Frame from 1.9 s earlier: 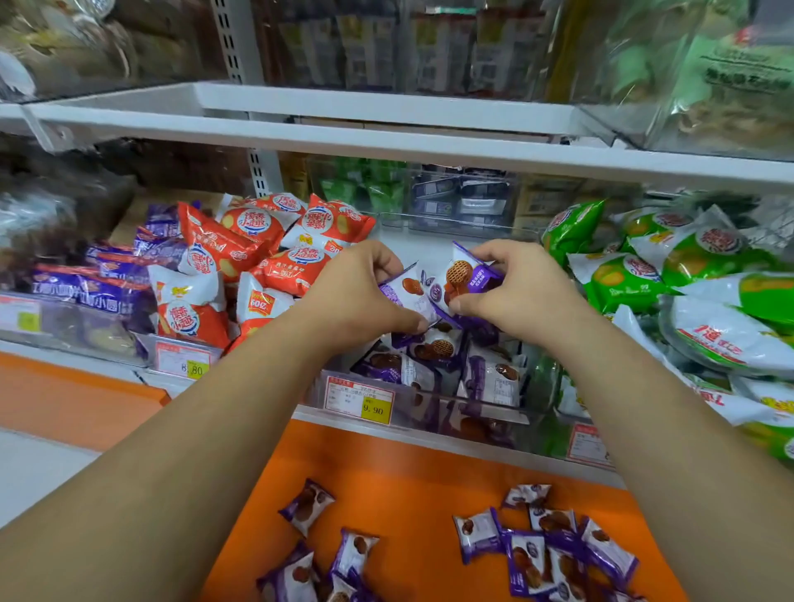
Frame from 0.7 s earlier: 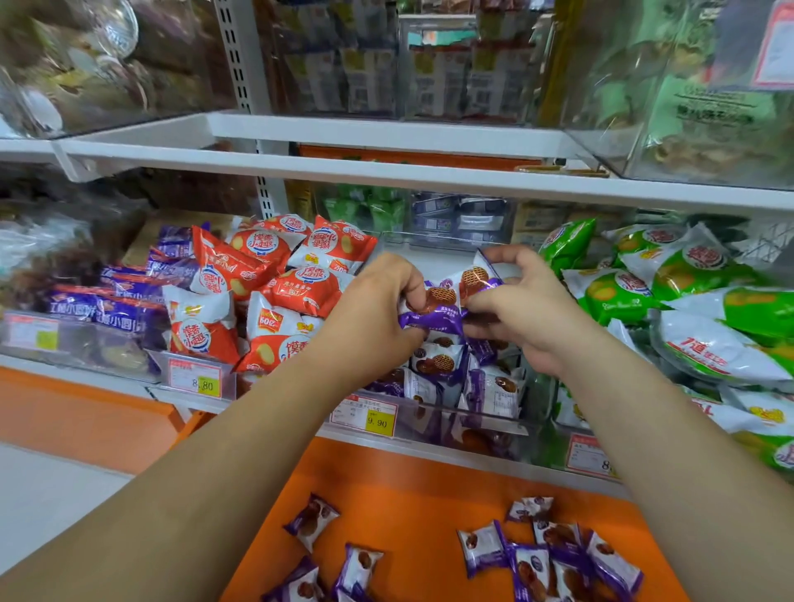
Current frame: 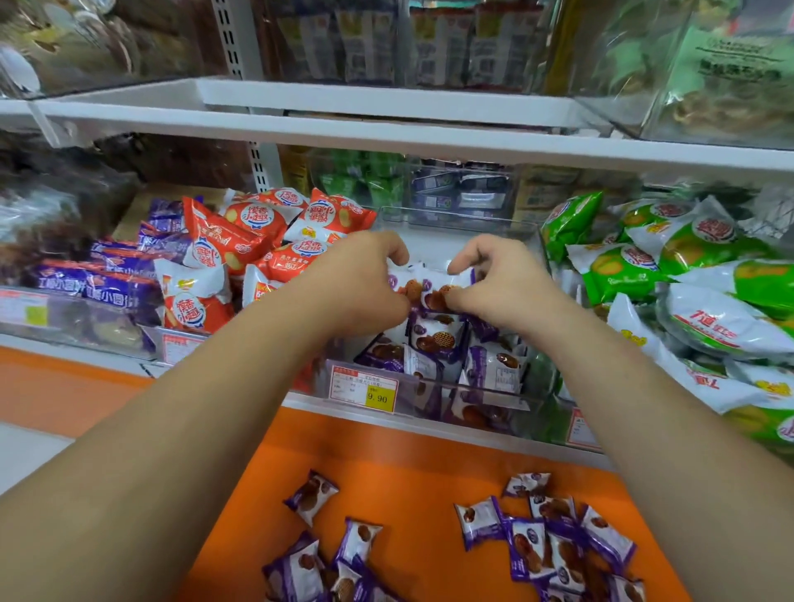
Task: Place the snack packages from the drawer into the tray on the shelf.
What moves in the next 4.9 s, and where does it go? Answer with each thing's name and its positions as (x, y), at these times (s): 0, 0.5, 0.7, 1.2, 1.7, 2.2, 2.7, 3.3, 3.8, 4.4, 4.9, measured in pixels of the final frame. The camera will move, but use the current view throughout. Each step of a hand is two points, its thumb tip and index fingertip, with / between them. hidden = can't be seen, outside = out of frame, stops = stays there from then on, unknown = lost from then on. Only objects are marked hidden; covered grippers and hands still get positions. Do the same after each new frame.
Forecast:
purple and white snack packet: (406, 287) (413, 312) (423, 325) (437, 302) (427, 330) (430, 330) (419, 343) hidden hidden hidden hidden
purple and white snack packet: hidden hidden hidden hidden hidden hidden hidden (406, 362) (395, 350) (432, 318) (427, 350)
left hand: (404, 297)/(410, 255) (403, 321)/(421, 286) (410, 337)/(433, 304) (419, 336)/(404, 291) (421, 375)/(411, 341) (393, 335)/(389, 345) (390, 326)/(390, 321) (396, 361)/(400, 355) (388, 324)/(394, 318) (414, 283)/(416, 292) (391, 362)/(391, 347)
right hand: (437, 297)/(451, 276) (439, 338)/(445, 329) (450, 342)/(442, 315) (449, 316)/(444, 298) (446, 341)/(452, 329) (439, 346)/(464, 335) (433, 352)/(420, 331) (429, 358)/(424, 345) (441, 356)/(426, 356) (418, 323)/(421, 304) (417, 365)/(442, 350)

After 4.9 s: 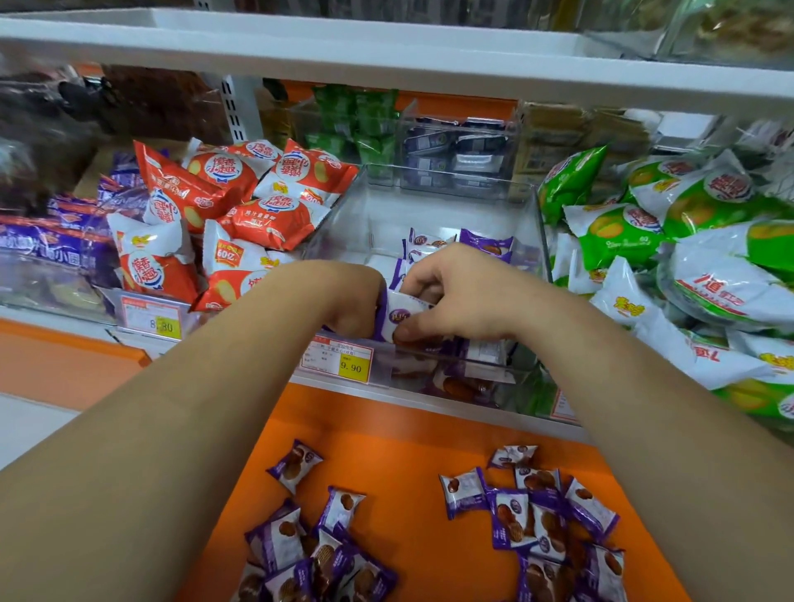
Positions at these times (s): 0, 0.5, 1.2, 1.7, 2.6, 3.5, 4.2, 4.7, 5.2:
purple and white snack packet: (404, 318) (424, 287) (412, 308) (431, 269) (431, 280) (421, 273) (454, 239) (457, 239) (445, 254)
purple and white snack packet: hidden hidden hidden hidden hidden (372, 282) (406, 242) (399, 296) (414, 309)
left hand: (370, 331)/(371, 315) (389, 304)/(381, 303) (376, 318)/(375, 323) (407, 324)/(397, 309) (366, 322)/(365, 313) (357, 271)/(372, 251) (402, 249)/(402, 224) (404, 290)/(402, 271) (399, 309)/(410, 294)
right hand: (393, 334)/(421, 318) (413, 277)/(427, 278) (402, 309)/(411, 297) (427, 271)/(439, 263) (429, 281)/(452, 275) (419, 273)/(431, 266) (444, 232)/(445, 234) (461, 227)/(464, 220) (446, 243)/(451, 235)

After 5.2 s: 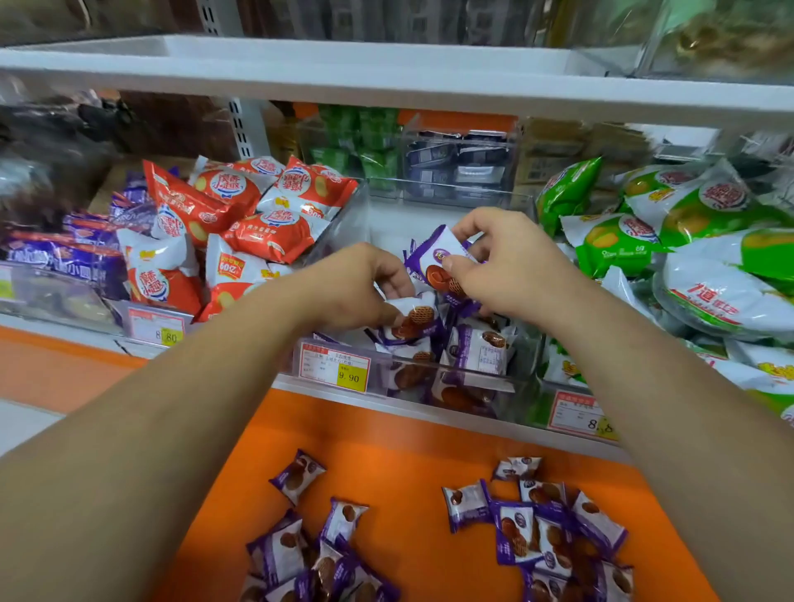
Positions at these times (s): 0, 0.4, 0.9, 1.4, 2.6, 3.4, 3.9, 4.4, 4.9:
purple and white snack packet: (440, 264) (434, 258) (448, 251) (441, 263) (411, 337) hidden hidden hidden hidden
purple and white snack packet: (411, 319) (415, 315) (423, 313) (418, 328) hidden (410, 345) stops
purple and white snack packet: hidden hidden hidden hidden hidden (384, 281) (394, 249) (424, 250) (409, 231)
left hand: (396, 319)/(407, 304) (410, 318)/(409, 303) (415, 309)/(423, 297) (419, 322)/(420, 306) (364, 345)/(360, 343) (395, 222)/(380, 240) (383, 206)/(385, 226) (408, 242)/(421, 240) (400, 229)/(405, 234)
right hand: (441, 254)/(446, 246) (438, 251)/(446, 248) (457, 243)/(459, 237) (438, 254)/(450, 251) (404, 337)/(413, 324) (449, 264)/(459, 248) (398, 298)/(388, 234) (435, 250)/(433, 241) (418, 236)/(407, 223)

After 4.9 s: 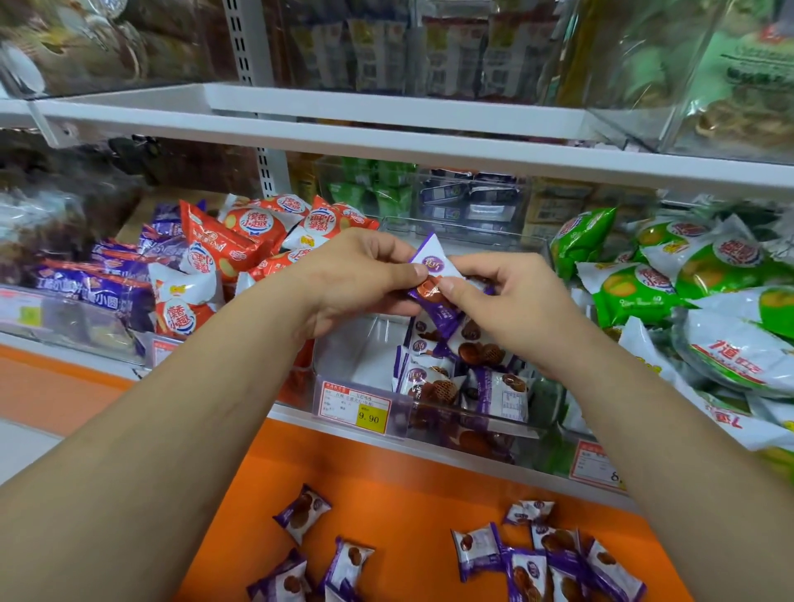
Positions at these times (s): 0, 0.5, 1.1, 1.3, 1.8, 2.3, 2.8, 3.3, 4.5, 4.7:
purple and white snack packet: (435, 278) (402, 228) (400, 257) (402, 272) (396, 281) (404, 286) (404, 286) (404, 286) hidden hidden
purple and white snack packet: (479, 345) (479, 345) (479, 345) (479, 345) (479, 345) (479, 345) (479, 345) (472, 336) (464, 273) (465, 279)
purple and white snack packet: hidden hidden hidden hidden hidden hidden hidden hidden (419, 288) (402, 290)
left hand: (424, 274)/(429, 278) (376, 339)/(392, 349) (411, 334)/(423, 319) (420, 326)/(420, 310) (414, 339)/(411, 314) (414, 336)/(412, 317) (407, 371)/(393, 362) (431, 392)/(409, 371) (407, 285)/(425, 269) (392, 287)/(405, 275)
right hand: (443, 282)/(431, 269) (404, 239)/(412, 230) (408, 264)/(411, 252) (405, 275)/(409, 265) (401, 281)/(406, 278) (411, 276)/(415, 266) (467, 337)/(480, 328) (481, 339)/(494, 328) (459, 252)/(479, 237) (457, 259)/(475, 246)

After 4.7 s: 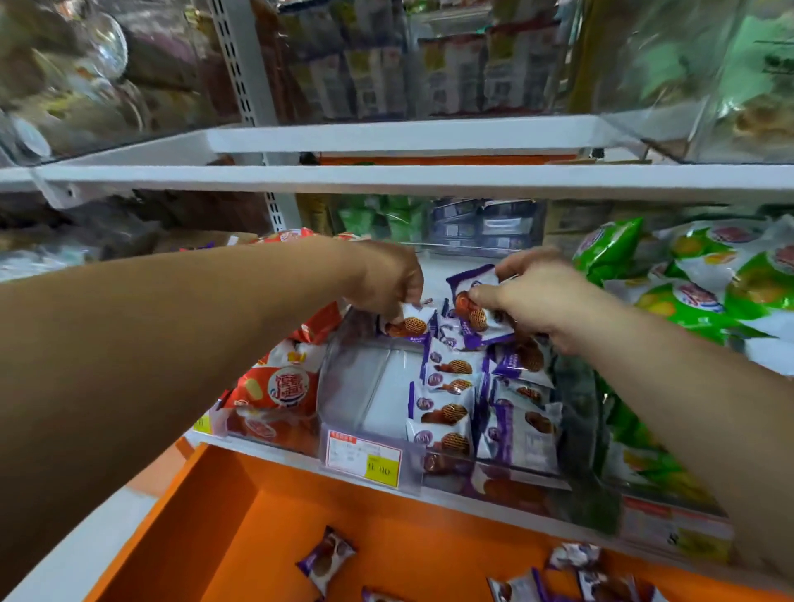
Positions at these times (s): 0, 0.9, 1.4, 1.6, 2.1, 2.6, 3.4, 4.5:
purple and white snack packet: (478, 305) (477, 312) (462, 310) (422, 289) (413, 320) stops
purple and white snack packet: (522, 438) (522, 438) (522, 438) (522, 438) (522, 438) (522, 438) (522, 438) (516, 391)
left hand: (401, 317)/(415, 303) (406, 310)/(402, 303) (452, 316)/(476, 266) (423, 301)/(436, 274) (364, 270)/(402, 265) (386, 304)/(415, 300) (427, 428)/(429, 422) (447, 408)/(438, 385)
right hand: (466, 286)/(487, 269) (466, 297)/(482, 274) (443, 297)/(453, 287) (420, 321)/(428, 295) (407, 323)/(413, 306) (406, 346)/(410, 329) (470, 394)/(467, 388) (504, 420)/(486, 367)

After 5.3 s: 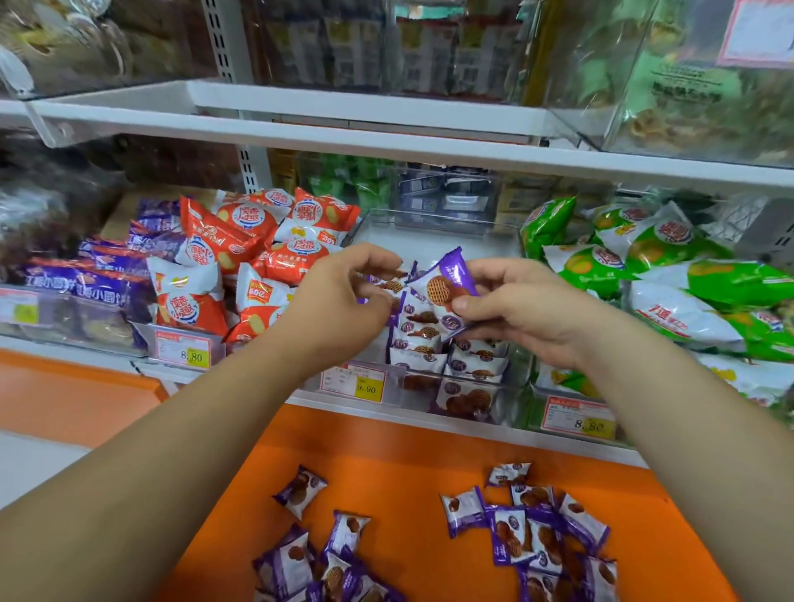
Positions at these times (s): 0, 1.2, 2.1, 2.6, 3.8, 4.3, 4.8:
bunch of purple snack packets: hidden hidden outside outside (404, 563) (408, 562) (356, 462)
bunch of purple snack packets: (525, 539) (525, 539) (525, 539) (525, 539) (489, 544) (487, 519) (523, 297)
left hand: (383, 294)/(398, 264) (399, 354)/(398, 355) (352, 417)/(338, 439) (381, 573)/(363, 546) outside/(402, 554) (435, 578)/(411, 530) (420, 399)/(365, 352)
right hand: (453, 314)/(439, 286) (450, 370)/(447, 355) (413, 440)/(444, 463) (458, 536)/(470, 524) (478, 559)/(481, 525) (486, 572)/(480, 500) (508, 359)/(512, 284)

